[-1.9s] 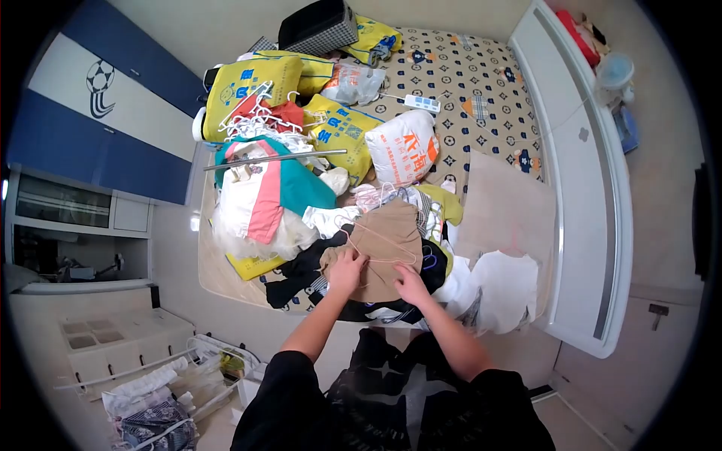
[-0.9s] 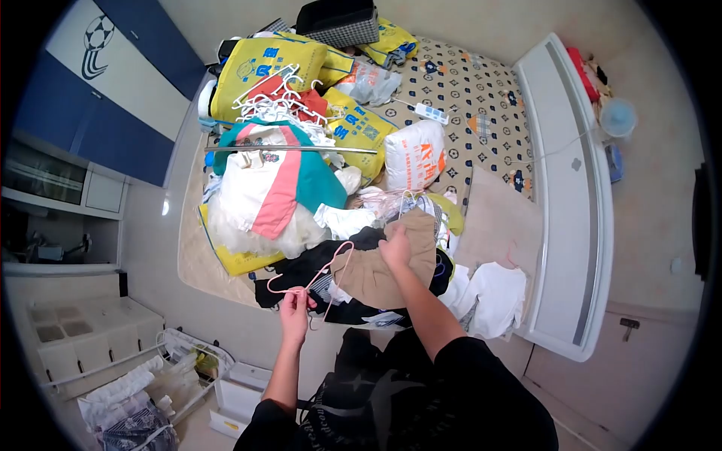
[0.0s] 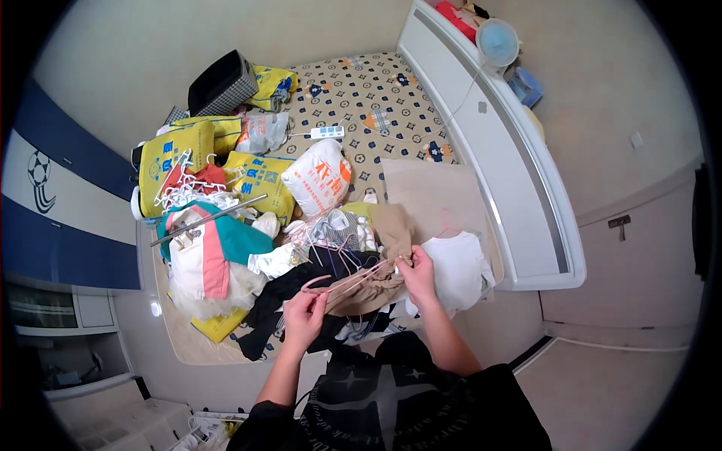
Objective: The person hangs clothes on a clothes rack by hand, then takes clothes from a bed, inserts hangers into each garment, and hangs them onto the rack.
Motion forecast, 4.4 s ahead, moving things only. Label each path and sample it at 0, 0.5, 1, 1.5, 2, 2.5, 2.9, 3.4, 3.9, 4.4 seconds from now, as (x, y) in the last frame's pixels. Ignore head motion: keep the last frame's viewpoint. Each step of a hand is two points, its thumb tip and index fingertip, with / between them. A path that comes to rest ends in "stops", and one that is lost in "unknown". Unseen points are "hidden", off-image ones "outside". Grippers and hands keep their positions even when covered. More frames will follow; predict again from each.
brown pleated skirt: (378, 271) (409, 256) (412, 273) (436, 287) (434, 286) (423, 295) (398, 289) (411, 311) (437, 286) (462, 262)
pink wire hanger: (344, 284) (382, 277) (383, 259) (413, 262) (429, 259) (427, 273) (413, 279) (417, 294) (427, 270) (430, 263)
left hand: (324, 294)/(324, 295) (379, 286)/(382, 282) (388, 303)/(391, 290) (400, 295)/(399, 282) (378, 286)/(376, 268) (388, 293)/(383, 278) (358, 294)/(351, 275) (401, 305)/(395, 285) (421, 279)/(414, 283) (426, 268)/(420, 275)
right hand: (395, 257)/(399, 251) (414, 270)/(425, 260) (435, 267)/(438, 258) (469, 271)/(471, 265) (476, 282)/(470, 266) (448, 282)/(444, 280) (437, 292)/(443, 292) (425, 303)/(430, 297) (461, 288)/(458, 276) (486, 247)/(478, 242)

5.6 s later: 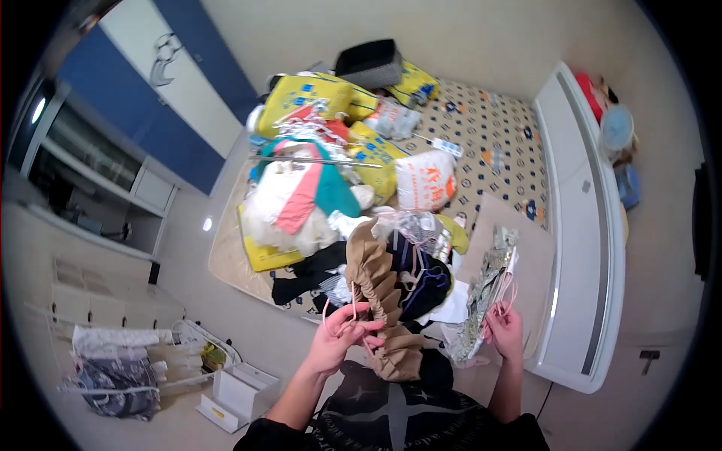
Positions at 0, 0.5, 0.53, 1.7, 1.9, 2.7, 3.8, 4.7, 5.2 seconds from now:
brown pleated skirt: (379, 302) (208, 364) (202, 365) (105, 317) (99, 311) (82, 321) (89, 349) (88, 353) hidden
pink wire hanger: (352, 307) (206, 367) (197, 367) (85, 312) (81, 308) (67, 333) (81, 375) (81, 375) hidden
white top and floral garment on pink hangers: (487, 293) (210, 363) (200, 364) (94, 304) (89, 299) (72, 315) (84, 353) (83, 352) hidden
left hand: (359, 328)/(366, 307) (195, 390)/(195, 366) (190, 389)/(188, 366) (75, 318)/(74, 308) (71, 313)/(70, 304) (57, 330)/(57, 327) (66, 363)/(66, 363) (75, 351)/(71, 362) (158, 385)/(163, 394)
right hand: (489, 314)/(490, 314) (217, 376)/(217, 373) (205, 377)/(206, 374) (89, 308)/(82, 299) (85, 303)/(78, 295) (66, 318)/(63, 320) (72, 356)/(73, 355) (82, 350)/(81, 353) (165, 338)/(167, 337)

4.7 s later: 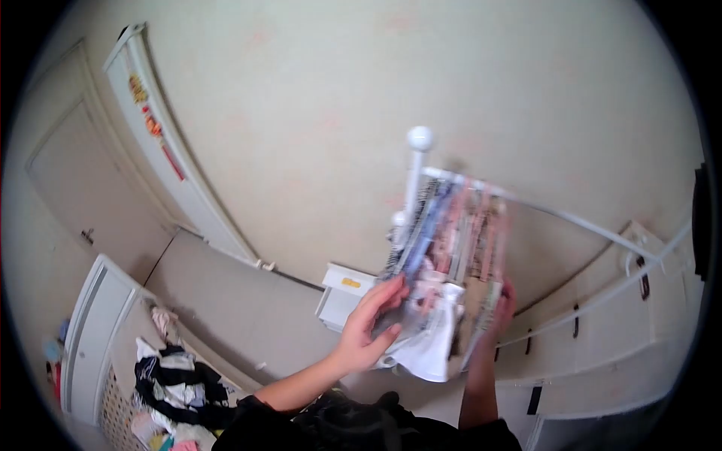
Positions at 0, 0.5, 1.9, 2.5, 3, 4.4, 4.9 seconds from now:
purple hanger: hidden hidden (158, 381) (158, 381) (153, 387) (151, 409) (160, 397)
left hand: (397, 325)/(400, 282) (217, 332)/(220, 321) (141, 369)/(145, 377) (135, 378)/(140, 382) (121, 367)/(128, 381) (125, 400)/(128, 399) (129, 382)/(133, 384)
right hand: (496, 298)/(505, 283) (366, 379)/(368, 380) (155, 352)/(154, 352) (144, 368)/(141, 365) (133, 362)/(131, 363) (129, 361)/(129, 360) (126, 359)/(128, 359)

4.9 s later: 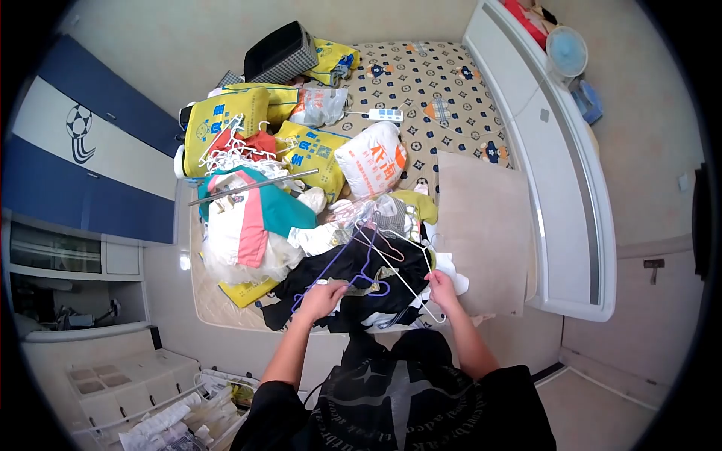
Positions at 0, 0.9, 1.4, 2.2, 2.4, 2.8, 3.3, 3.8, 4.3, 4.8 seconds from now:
purple hanger: (344, 271) (339, 259) (337, 247) (319, 259) (321, 260) (306, 233) (292, 245) (316, 262) (310, 262) (313, 271)
tangled white and pastel hangers: (400, 259) (390, 257) (390, 264) (370, 236) (375, 228) (381, 213) (377, 242) (387, 260) (386, 263) (393, 264)
left hand: (344, 289)/(344, 287) (336, 282)/(335, 283) (311, 274)/(315, 279) (291, 301)/(297, 305) (277, 303)/(285, 307) (242, 299)/(257, 306) (232, 286)/(247, 298) (273, 281)/(280, 292) (267, 278)/(271, 288) (279, 300)/(276, 298)
right hand: (429, 273)/(425, 278) (410, 271)/(404, 268) (412, 278)/(407, 277) (379, 246)/(389, 230) (392, 233)/(395, 230) (410, 214)/(414, 219) (424, 221)/(421, 240) (422, 251)/(416, 265) (420, 248)/(415, 260) (421, 247)/(420, 252)

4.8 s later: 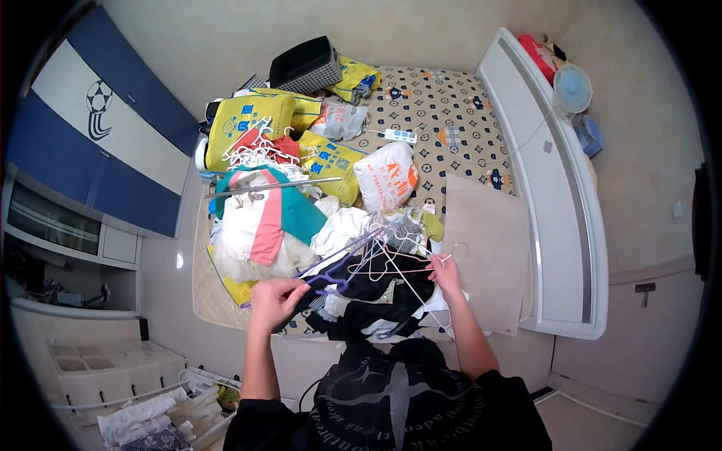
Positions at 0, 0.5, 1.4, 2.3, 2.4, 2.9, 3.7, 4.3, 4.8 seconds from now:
purple hanger: (329, 271) (327, 275) (267, 261) (334, 235) (355, 224) (232, 181) (324, 199) (318, 185) (368, 253)
tangled white and pastel hangers: (404, 271) (392, 264) (388, 253) (385, 234) stops
black striped shorts: (384, 284) (384, 284) (384, 284) (353, 265) (357, 276) (321, 266) (366, 260) (374, 266) (379, 278)
left hand: (307, 287)/(302, 286) (332, 300)/(326, 297) (262, 308)/(270, 312) (352, 278)/(340, 252) (347, 271)/(343, 256) (264, 235)/(263, 230) (296, 231)/(293, 229) (283, 244)/(290, 212) (308, 269)/(318, 269)
right hand: (432, 255)/(430, 260) (403, 255)/(403, 260) (413, 247)/(416, 248) (358, 263)/(358, 259) (355, 267)/(355, 258) (375, 279)/(369, 263) (451, 223)/(448, 213) (458, 219)/(456, 206) (453, 214)/(456, 208)

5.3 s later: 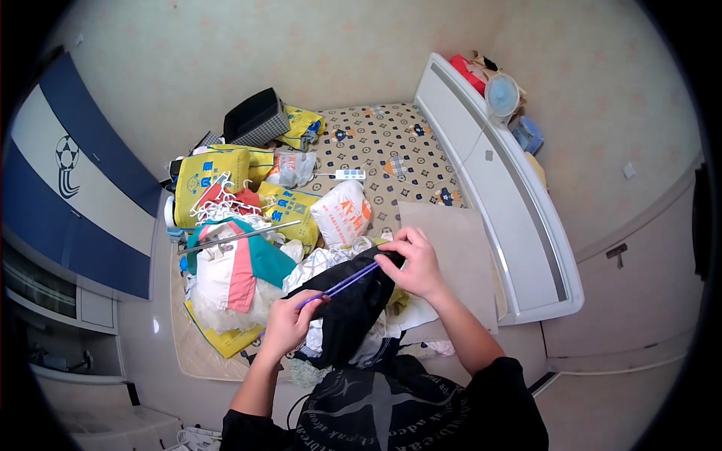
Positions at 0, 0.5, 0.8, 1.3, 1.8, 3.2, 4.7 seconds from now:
purple hanger: (341, 284) (391, 187) (368, 155) (409, 150) (400, 178) (396, 247) (428, 89)
black striped shorts: (350, 299) (368, 287) (386, 282) (400, 297) (382, 305) (364, 298) (440, 221)
left hand: (317, 300)/(324, 300) (363, 321)/(370, 308) (396, 309)/(384, 277) (342, 295)/(354, 276) (320, 306)/(332, 294) (251, 272)/(236, 269) (377, 107)/(380, 129)
right hand: (380, 259)/(386, 248) (417, 232)/(418, 231) (436, 216)/(431, 218) (471, 220)/(463, 222) (462, 232)/(454, 238) (468, 258)/(464, 258) (427, 326)/(423, 326)

